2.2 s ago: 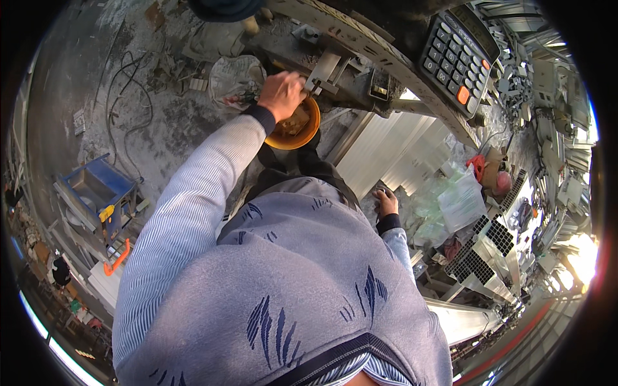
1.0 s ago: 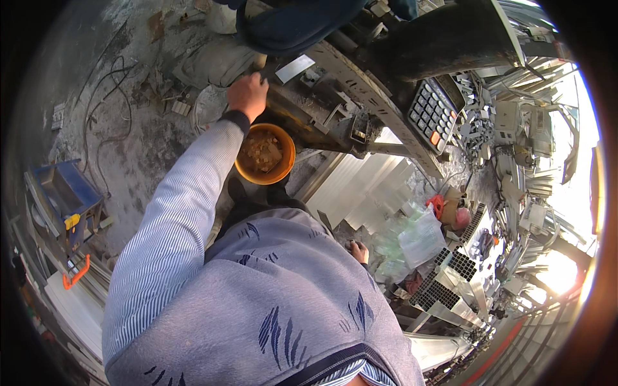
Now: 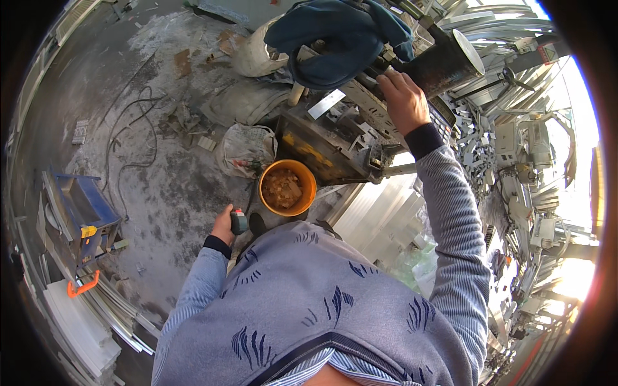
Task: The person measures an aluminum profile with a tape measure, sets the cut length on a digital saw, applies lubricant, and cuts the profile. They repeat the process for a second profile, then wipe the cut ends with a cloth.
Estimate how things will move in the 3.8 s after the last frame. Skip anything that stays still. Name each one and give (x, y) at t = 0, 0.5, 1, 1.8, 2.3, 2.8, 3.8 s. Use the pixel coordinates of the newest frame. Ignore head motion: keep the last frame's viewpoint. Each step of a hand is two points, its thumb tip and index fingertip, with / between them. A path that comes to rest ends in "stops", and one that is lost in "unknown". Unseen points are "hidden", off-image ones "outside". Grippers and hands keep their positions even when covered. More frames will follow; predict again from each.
teal tape measure: (238, 222) (234, 235) (277, 209) (357, 242) (363, 232) (366, 219) (371, 195)
left hand: (230, 204)/(238, 208) (228, 216)/(233, 221) (256, 171)/(270, 182) (303, 153)/(303, 145) (475, 60)/(460, 29) (454, 27)/(443, 11) (475, 1)/outside
right hand: (385, 89)/(382, 83) (379, 91)/(379, 88) (271, 217)/(275, 186) (336, 240)/(344, 241) (342, 234)/(352, 235) (342, 226)/(351, 225) (351, 207)/(360, 207)

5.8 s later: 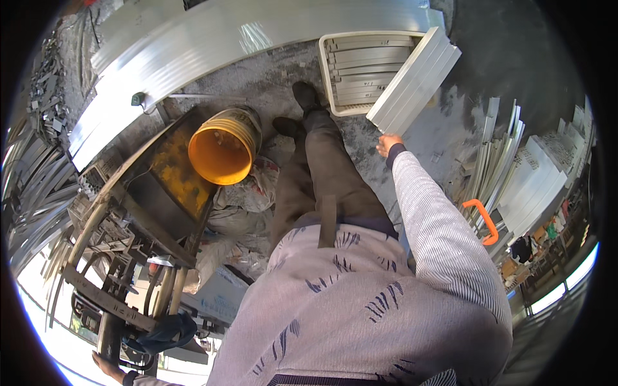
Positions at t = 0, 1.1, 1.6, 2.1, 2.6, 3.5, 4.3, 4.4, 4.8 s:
long silver aluminum profile: hidden (404, 76) (395, 32) outside outside (122, 214) (227, 190) (221, 188) (205, 197)
left hand: (89, 350)/(91, 349) (90, 352)/(93, 349) (90, 331)/(91, 331) (86, 322)/(86, 322) (82, 317)/(84, 322) (196, 263)/(174, 259) (325, 166)/(329, 171) (315, 161)/(319, 168) (284, 162)/(293, 173)
right hand: (379, 137)/(381, 135) (400, 114)/(394, 114) (391, 98)/(390, 86) (336, 60)/(336, 30) (311, 89)/(306, 50) (143, 226)/(140, 206) (203, 214)/(201, 208) (200, 210)/(197, 205) (186, 214)/(180, 207)

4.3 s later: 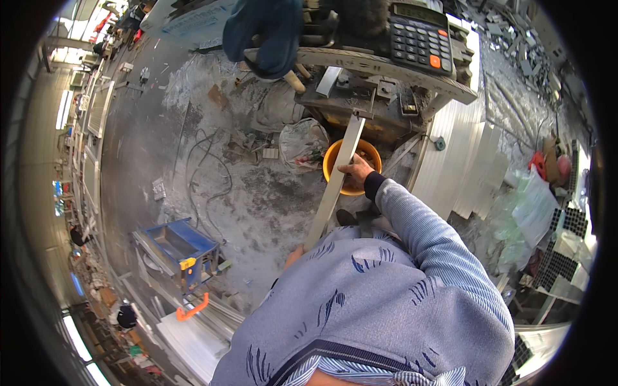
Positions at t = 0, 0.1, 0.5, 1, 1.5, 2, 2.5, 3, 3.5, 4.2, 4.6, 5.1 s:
long silver aluminum profile: (335, 183) (340, 182) (344, 167) (349, 170) (352, 170) (352, 174) (350, 177) (349, 172) (356, 133) (365, 117) (359, 120) (358, 115)
left hand: (310, 253)/(301, 247) (317, 251)/(308, 244) (330, 240)/(317, 234) (332, 244)/(323, 239) (335, 247)/(325, 239) (334, 254)/(325, 246) (339, 255)/(325, 238) (338, 242)/(324, 224) (363, 157)/(347, 145) (371, 133)/(357, 123) (366, 141)/(346, 125) (311, 238)/(303, 237)
right hand: (338, 166)/(339, 157) (342, 165)/(344, 155) (346, 144)/(352, 132) (354, 145)/(364, 130) (357, 146)/(357, 131) (361, 144)/(359, 134) (363, 141)/(363, 131) (368, 140)/(367, 131) (451, 109)/(460, 99) (448, 99)/(450, 97) (442, 98)/(445, 94) (474, 121)/(477, 114)

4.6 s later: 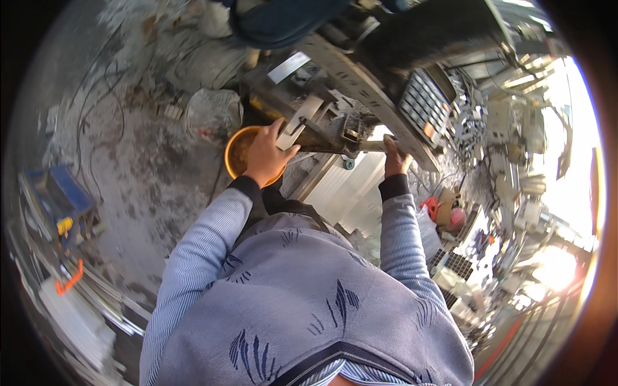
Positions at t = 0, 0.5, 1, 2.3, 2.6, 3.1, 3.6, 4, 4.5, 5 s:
teal tape measure: (349, 163) (349, 163) (349, 163) (349, 163) (347, 163) (334, 165) (316, 193) (327, 185) (227, 205) (235, 221)
left hand: (295, 147)/(280, 122) (196, 223)/(187, 219) (200, 227)/(195, 225) unknown
right hand: (387, 137)/(390, 135) (403, 167)/(409, 161) (464, 151)/(469, 147) (335, 178)/(342, 176) (333, 168)/(346, 165) (321, 168)/(328, 166) (294, 196)/(294, 189) (316, 180)/(307, 163) (240, 192)/(238, 179) (258, 221)/(265, 211)

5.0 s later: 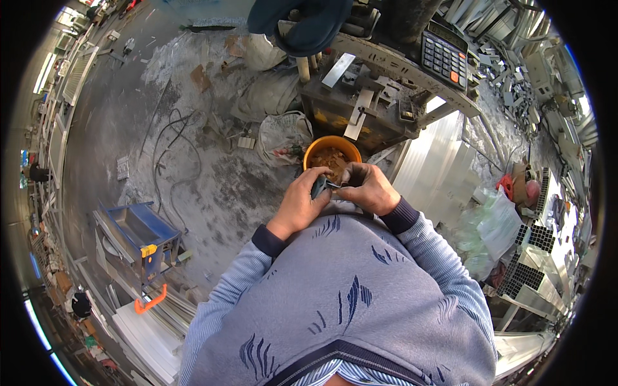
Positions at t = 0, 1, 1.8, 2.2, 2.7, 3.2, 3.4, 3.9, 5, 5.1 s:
teal tape measure: (320, 186) (312, 208) (331, 189) (333, 187) (332, 187) (332, 186) (332, 186) (331, 186) (321, 199) (326, 197)
left hand: (332, 192)/(329, 172) (313, 189)/(317, 193) (330, 169)/(334, 175) (331, 167)/(335, 173) (333, 167)/(335, 174) (331, 167)/(332, 172) (332, 168)/(333, 174) (332, 168)/(334, 174) (313, 180)/(320, 184) (319, 176)/(325, 180)
right hand: (340, 193)/(345, 184) (379, 153)/(378, 146) (405, 204)/(407, 199) (407, 202)/(408, 197) (407, 200)/(407, 196) (406, 202)/(406, 197) (405, 201)/(405, 198) (405, 201)/(405, 196) (383, 196)/(384, 183) (379, 201)/(381, 187)

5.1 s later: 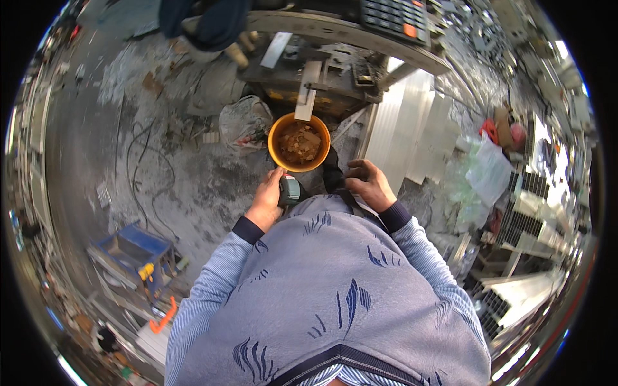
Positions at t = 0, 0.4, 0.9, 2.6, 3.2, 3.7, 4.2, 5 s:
teal tape measure: (289, 190) (366, 164) (381, 154) hidden hidden hidden hidden hidden
white and blue squeeze bottle: hidden hidden outside outside hidden hidden outside (383, 137)
left hand: (279, 166)/(287, 168) (370, 160)/(363, 142) unknown
right hand: (347, 182)/(348, 164) (359, 174)/(356, 157) (377, 156)/(385, 155) outside outside outside outside (378, 131)/(380, 125)

